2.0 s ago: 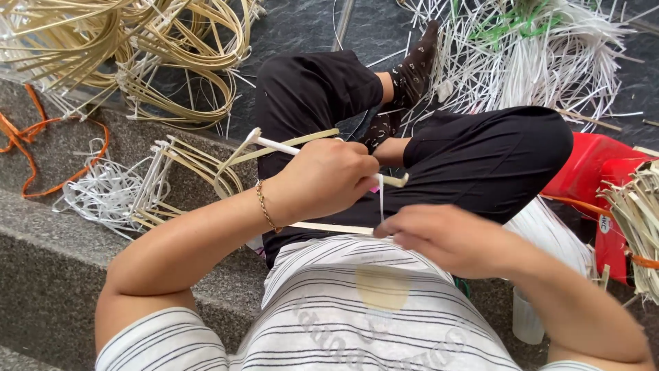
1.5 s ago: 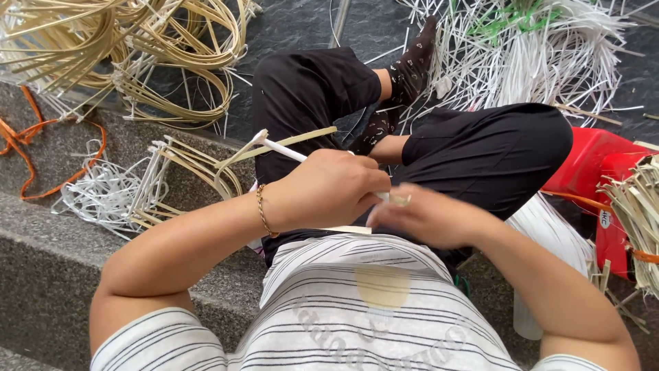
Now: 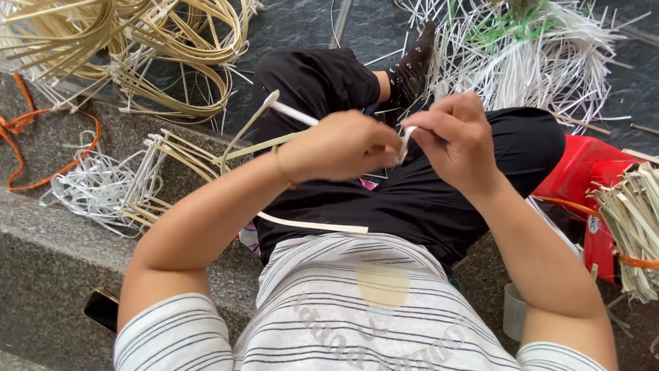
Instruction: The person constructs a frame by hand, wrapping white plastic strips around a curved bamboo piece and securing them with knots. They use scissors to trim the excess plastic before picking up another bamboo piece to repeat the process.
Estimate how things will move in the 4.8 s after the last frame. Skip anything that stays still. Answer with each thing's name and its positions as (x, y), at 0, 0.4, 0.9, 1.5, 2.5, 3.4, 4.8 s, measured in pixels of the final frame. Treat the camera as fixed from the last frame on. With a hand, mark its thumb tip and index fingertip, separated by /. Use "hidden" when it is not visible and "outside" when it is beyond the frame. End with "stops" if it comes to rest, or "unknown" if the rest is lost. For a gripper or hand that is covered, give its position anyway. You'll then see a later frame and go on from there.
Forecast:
curved bamboo frame with white-wrapped crossbar: (243, 130) (225, 132) (251, 179) (250, 174) (310, 88) (237, 166) (243, 153)
white plastic strip: (408, 136) (390, 55) (392, 78) (397, 80) (338, 115) (375, 82) (430, 97)
left hand: (390, 163)/(390, 157) (375, 93)/(379, 87) (359, 151)/(373, 140) (359, 155)/(373, 143) (344, 172)/(347, 159) (357, 181)/(345, 173) (364, 158)/(363, 152)
right hand: (408, 132)/(408, 124) (375, 219)/(379, 216) (377, 165)/(364, 160) (373, 170)/(364, 165) (359, 170)/(353, 155) (363, 133)/(362, 139) (397, 141)/(392, 149)

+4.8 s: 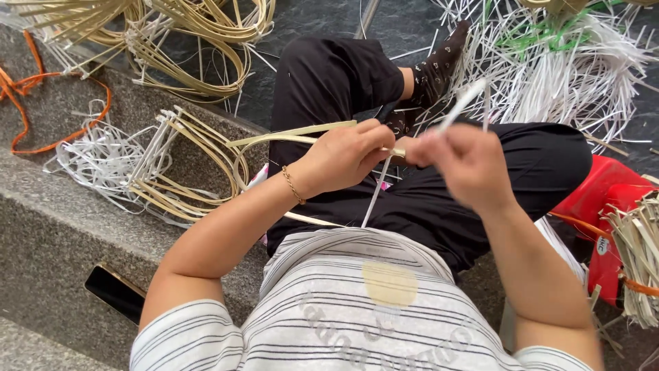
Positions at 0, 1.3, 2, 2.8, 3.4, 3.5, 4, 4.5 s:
white plastic strip: (463, 103) (423, 190) (379, 117) (369, 99) (396, 160) (393, 158) (402, 151) (399, 172)
left hand: (386, 157)/(386, 151) (393, 163)/(389, 153) (392, 173)/(389, 169) (389, 164)/(384, 159) (393, 160)/(386, 154) (394, 163)/(384, 154) (392, 164)/(384, 153) (383, 166)/(386, 157)
right hand: (423, 144)/(415, 152) (417, 192)/(407, 173) (419, 123)/(407, 107) (417, 145)/(410, 127) (400, 159)/(392, 146) (398, 160)/(390, 146) (402, 151)/(392, 163) (391, 148)/(405, 149)

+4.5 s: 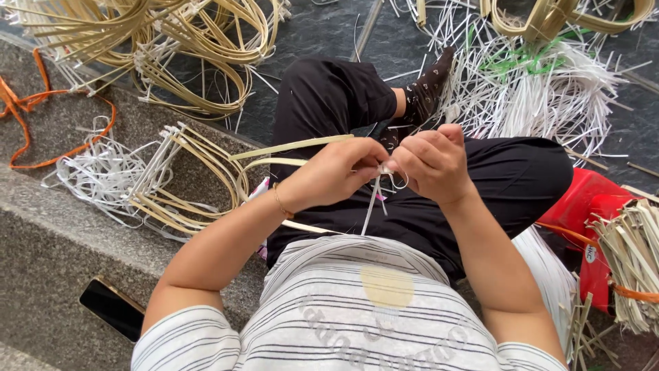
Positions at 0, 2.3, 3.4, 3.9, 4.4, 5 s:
curved bamboo frame with white-wrapped crossbar: (259, 162) (468, 77) hidden (204, 210) hidden hidden
white plastic strip: (393, 179) (357, 113) hidden hidden hidden hidden
curved bamboo strip: (286, 146) (286, 146) (286, 146) (250, 143) (223, 8) (246, 215)
left hand: (378, 174)/(380, 166) (342, 123)/(341, 114) unknown
right hand: (385, 157)/(398, 158) (551, 296)/(561, 282) unknown

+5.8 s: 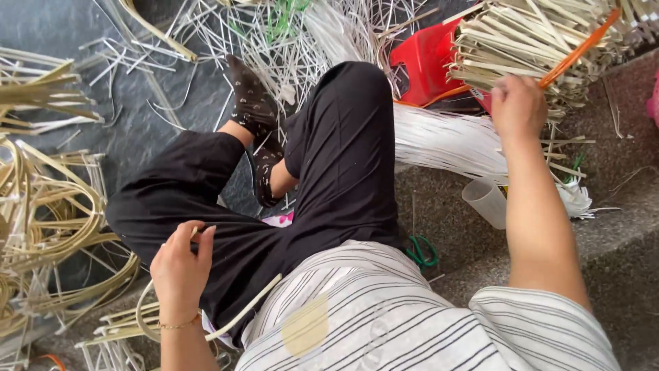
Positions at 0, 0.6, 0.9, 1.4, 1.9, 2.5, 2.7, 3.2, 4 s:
curved bamboo strip: (142, 309) (113, 348) outside outside outside outside outside outside outside
short bamboo stick: hidden (605, 52) (287, 150) (219, 176) (218, 220) (248, 194) (258, 186) (231, 235) (217, 259)
left hand: (212, 229)/(200, 228) (182, 226)/(177, 211) (225, 249)/(209, 227) (239, 256)/(211, 250) (201, 253)/(152, 225) (120, 285)/(113, 265) (74, 279)/(60, 263) (101, 243)/(108, 239) (188, 240)/(182, 234)
right hand: (493, 92)/(498, 86) outside/(649, 34) (306, 90)/(295, 94) (212, 143)/(210, 161) (217, 214)/(218, 216) (236, 207)/(222, 204) (248, 180)/(243, 179) (224, 236)/(227, 231) (217, 238)/(209, 229)

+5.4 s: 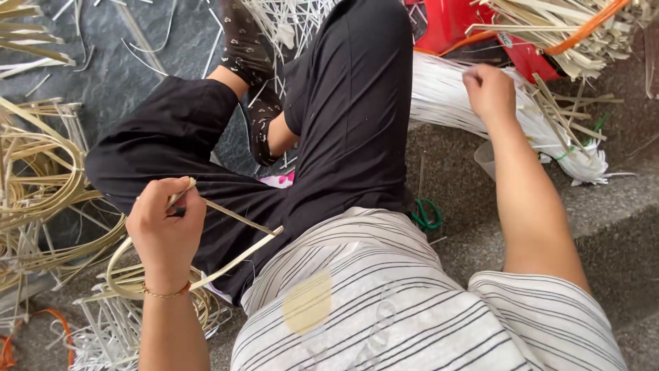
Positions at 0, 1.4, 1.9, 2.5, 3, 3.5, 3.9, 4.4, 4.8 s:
curved bamboo strip: (113, 273) (129, 287) (114, 289) (117, 296) (117, 294) (110, 300) (104, 294) (132, 294) (105, 300)
short bamboo stick: (235, 214) (250, 222) (239, 217) (227, 218) (218, 219) (216, 226) (219, 221) (231, 219) (222, 223)
white plastic strip: hidden (259, 17) (313, 99) outside (270, 175) (168, 96) (225, 151) (116, 58) (149, 102)
left hand: (190, 185)/(187, 183) (202, 202)/(198, 198) (197, 185)/(189, 179) (192, 180)/(182, 173) (192, 180)/(181, 171) (197, 186)/(188, 176) (202, 182)/(194, 180) (205, 167)/(195, 169) (210, 182)/(194, 185)
right hand: (463, 76)/(462, 73) (162, 181)/(162, 172) (463, 16)/(463, 31) (337, 16)/(334, 12) (204, 169)/(201, 177) (214, 141)/(221, 139) (221, 147)/(241, 156) (159, 35)/(167, 11) (172, 152)/(187, 143)

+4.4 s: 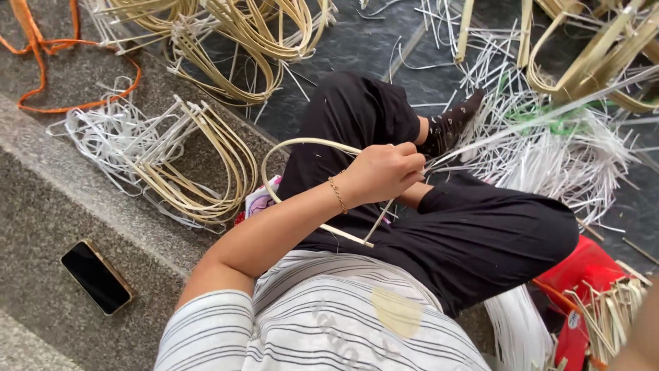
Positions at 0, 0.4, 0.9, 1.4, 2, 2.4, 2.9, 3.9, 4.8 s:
curved bamboo strip: (265, 165) (274, 154) (270, 154) (270, 166) (267, 170) (265, 169) (263, 177) (287, 230) (282, 189)
short bamboo stick: (383, 214) (391, 213) (387, 204) (398, 209) (399, 210) (392, 210) (393, 208) (387, 226) (399, 223)
white plastic strip: (535, 122) (472, 131) (433, 135) (429, 186) (463, 165) (441, 142) (474, 179) (394, 194) (461, 177)
left hand: (422, 179)/(415, 172) (420, 190)/(414, 180) (405, 173)/(409, 168) (416, 191)/(418, 185) (416, 196)/(417, 192) (407, 187)/(413, 183) (409, 184)/(409, 178) (405, 182)/(408, 178) (425, 182)/(413, 170)
right hand: (597, 157)/(603, 153) (440, 158)/(442, 162) (404, 170)/(393, 175) (435, 166)/(444, 170) (430, 192)/(436, 193) (407, 197)/(398, 202) (406, 201)/(415, 204) (394, 196)/(394, 192) (478, 195)/(459, 207)

